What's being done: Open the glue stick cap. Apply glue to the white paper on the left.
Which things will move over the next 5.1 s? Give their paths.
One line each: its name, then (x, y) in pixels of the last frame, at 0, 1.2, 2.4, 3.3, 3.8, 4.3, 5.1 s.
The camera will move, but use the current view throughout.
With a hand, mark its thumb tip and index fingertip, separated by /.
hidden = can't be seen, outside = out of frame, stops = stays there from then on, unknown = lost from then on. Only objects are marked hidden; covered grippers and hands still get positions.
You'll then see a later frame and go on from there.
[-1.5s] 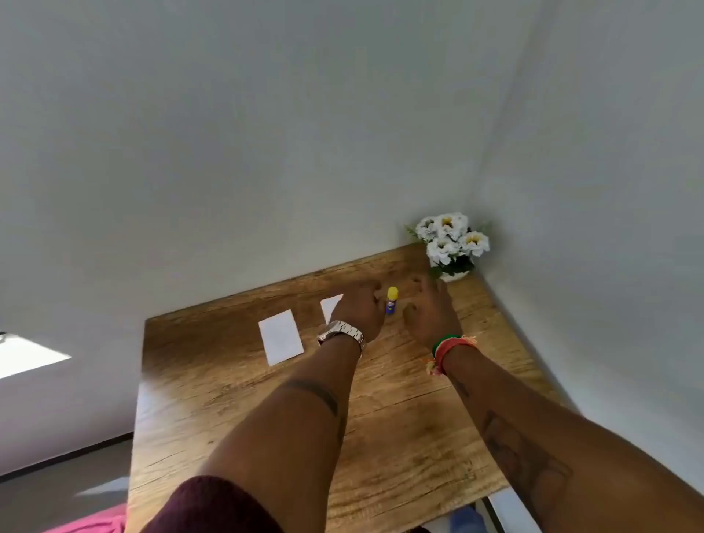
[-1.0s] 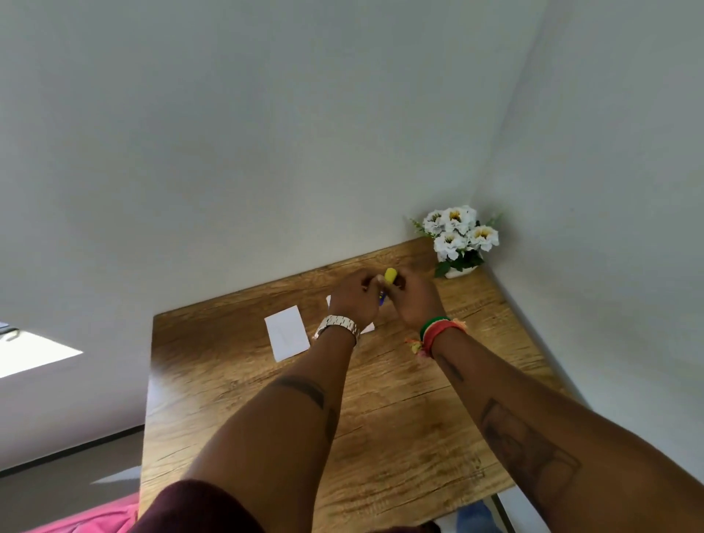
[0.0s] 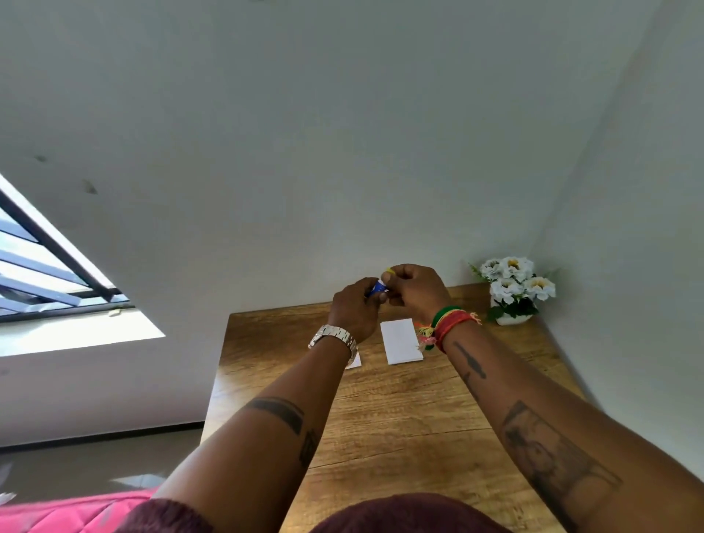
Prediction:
blue glue stick: (378, 288) (416, 315) (385, 282) (378, 286) (379, 292) (375, 292) (373, 290)
left hand: (379, 293)/(382, 287) (423, 311)/(415, 305) (390, 278)/(381, 272) (383, 283)/(375, 276) (383, 290)/(373, 283) (381, 287)/(371, 281) (377, 287)/(369, 281)
right hand: (386, 275)/(385, 276) (439, 340)/(444, 320) (382, 302)/(387, 299) (373, 307)/(380, 302) (373, 310)/(378, 308) (371, 314)/(378, 310) (375, 306)/(379, 306)

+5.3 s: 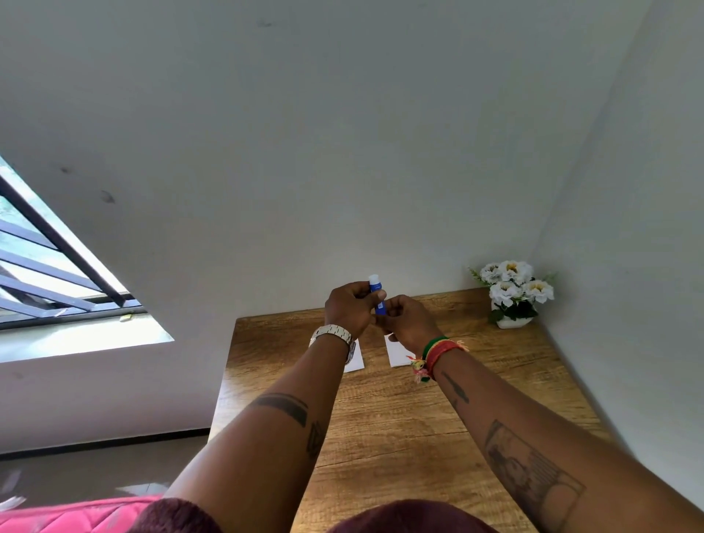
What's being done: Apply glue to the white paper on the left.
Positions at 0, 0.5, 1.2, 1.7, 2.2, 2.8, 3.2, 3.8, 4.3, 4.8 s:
blue glue stick: (377, 295) (374, 295) (370, 297) (366, 308) (369, 322) (359, 324) (360, 342) (380, 330) (378, 338) (383, 333)
white paper: (355, 359) (355, 359) (355, 359) (355, 359) (355, 359) (355, 359) (355, 359) (353, 360) (356, 376) (357, 359)
left hand: (382, 290)/(373, 284) (379, 294)/(370, 288) (377, 297)/(370, 293) (337, 332)/(339, 324) (343, 358)/(343, 336) (345, 362)/(344, 336) (346, 363)/(345, 336) (343, 354)/(339, 348) (338, 383)/(343, 364) (349, 364)/(348, 352)
right hand: (372, 316)/(380, 311) (369, 313)/(374, 307) (368, 314)/(372, 304) (375, 311)/(372, 311) (368, 325)/(368, 323) (358, 328)/(358, 324) (360, 349)/(357, 342) (380, 332)/(379, 331) (379, 339)/(377, 335) (382, 335)/(381, 330)

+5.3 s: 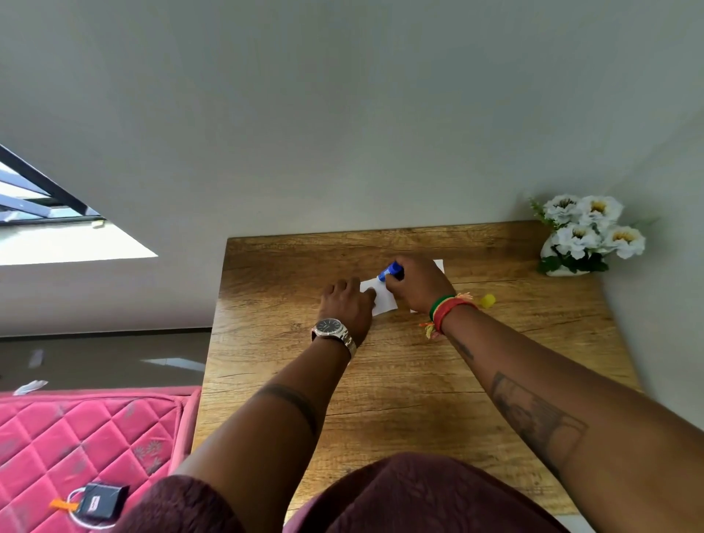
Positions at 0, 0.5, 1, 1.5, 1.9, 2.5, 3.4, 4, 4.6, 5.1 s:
blue glue stick: (391, 271) (392, 287) (413, 282) (407, 284) (394, 276) (391, 292) (400, 309) (388, 309) (406, 290) (409, 294)
right hand: (389, 277)/(392, 275) (389, 293)/(389, 284) (409, 288)/(410, 281) (406, 288)/(407, 279) (391, 282)/(394, 278) (386, 296)/(385, 287) (394, 318)/(394, 310) (383, 317)/(382, 308) (414, 301)/(410, 289) (417, 304)/(413, 293)

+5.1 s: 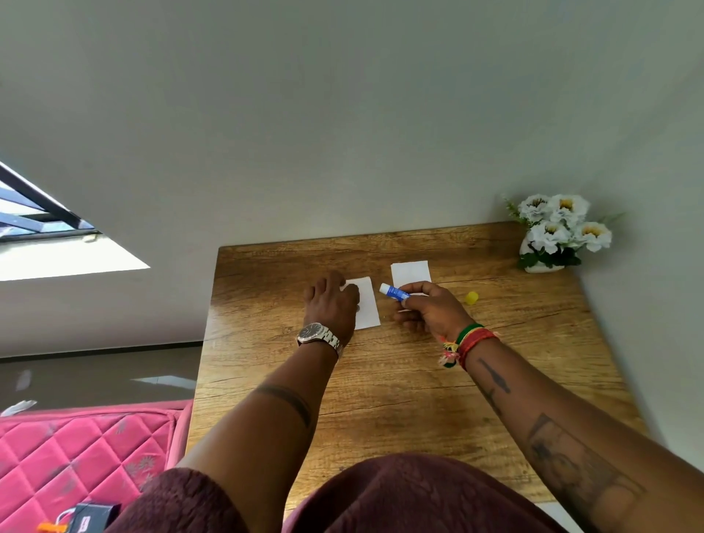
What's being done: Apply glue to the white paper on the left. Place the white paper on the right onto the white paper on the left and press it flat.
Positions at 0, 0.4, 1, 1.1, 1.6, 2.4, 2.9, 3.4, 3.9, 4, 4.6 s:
blue glue stick: (395, 293) (391, 290) (392, 266) (396, 270) (499, 288) (504, 307) stops
white paper: (411, 275) (411, 275) (411, 275) (411, 275) (411, 275) (411, 275) (411, 281) (402, 274) (360, 298) stops
left hand: (353, 309)/(352, 295) (357, 304)/(359, 293) (396, 272)/(395, 264) (398, 274)/(396, 263) (460, 295)/(454, 277) (417, 310)/(421, 309) (400, 289)/(395, 280) (374, 277)/(378, 280) (342, 303)/(337, 301) stops
right hand: (403, 303)/(399, 292) (399, 299)/(393, 288) (397, 283)/(391, 273) (397, 291)/(391, 278) (488, 298)/(497, 289) (462, 330)/(475, 331) (419, 289)/(436, 294) (420, 284)/(418, 294) (377, 302)/(380, 294) stops

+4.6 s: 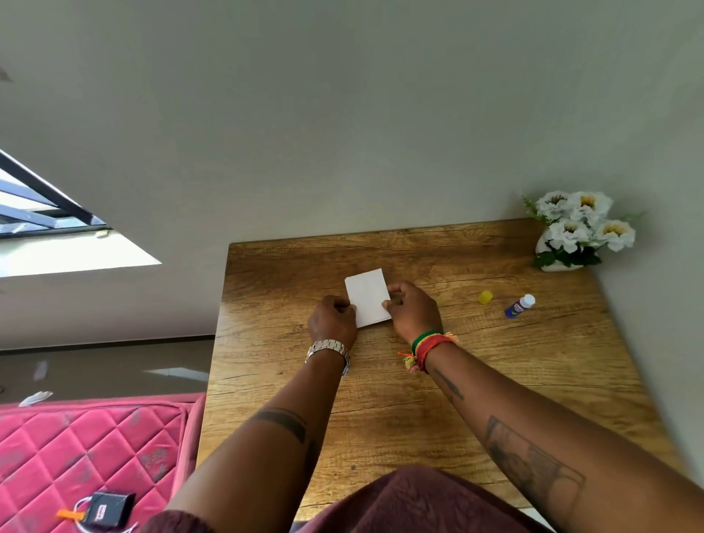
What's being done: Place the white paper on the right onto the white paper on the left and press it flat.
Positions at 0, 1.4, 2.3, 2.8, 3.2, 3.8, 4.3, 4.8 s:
left hand: (350, 305)/(346, 301) (354, 318)/(355, 277) (361, 311)/(354, 272) (361, 309)/(353, 271) (361, 307)/(353, 271) (362, 313)/(353, 272) stops
right hand: (386, 302)/(388, 290) (388, 316)/(375, 271) (376, 319)/(367, 277) (368, 312)/(376, 269) (372, 310)/(383, 268) (390, 306)/(386, 267) (368, 296)/(388, 264) (377, 281)/(404, 259)

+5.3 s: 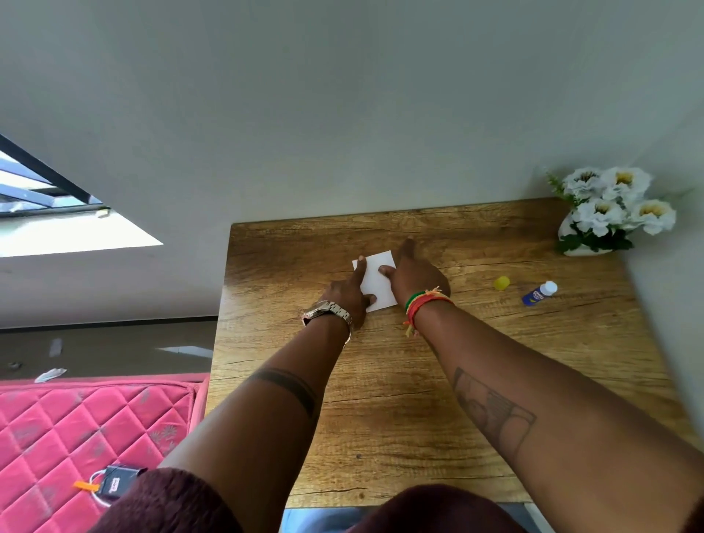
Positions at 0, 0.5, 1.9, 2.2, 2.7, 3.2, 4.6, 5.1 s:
white paper: (376, 280) (376, 280) (376, 280) (376, 280) (376, 280) (376, 280) (384, 284) (398, 290)
left hand: (371, 295)/(360, 254) (371, 295)/(361, 254) (370, 290)/(367, 270) (354, 303)/(369, 276) (355, 338)/(364, 300) (372, 294)/(366, 266) (376, 296)/(370, 267) (384, 306)/(390, 270)
right hand: (386, 263)/(412, 237) (376, 293)/(374, 249) (390, 292)/(395, 245) (395, 289)/(395, 245) (395, 288)/(394, 246) (389, 280)/(393, 250) (407, 311)/(405, 275) (401, 312)/(405, 293)

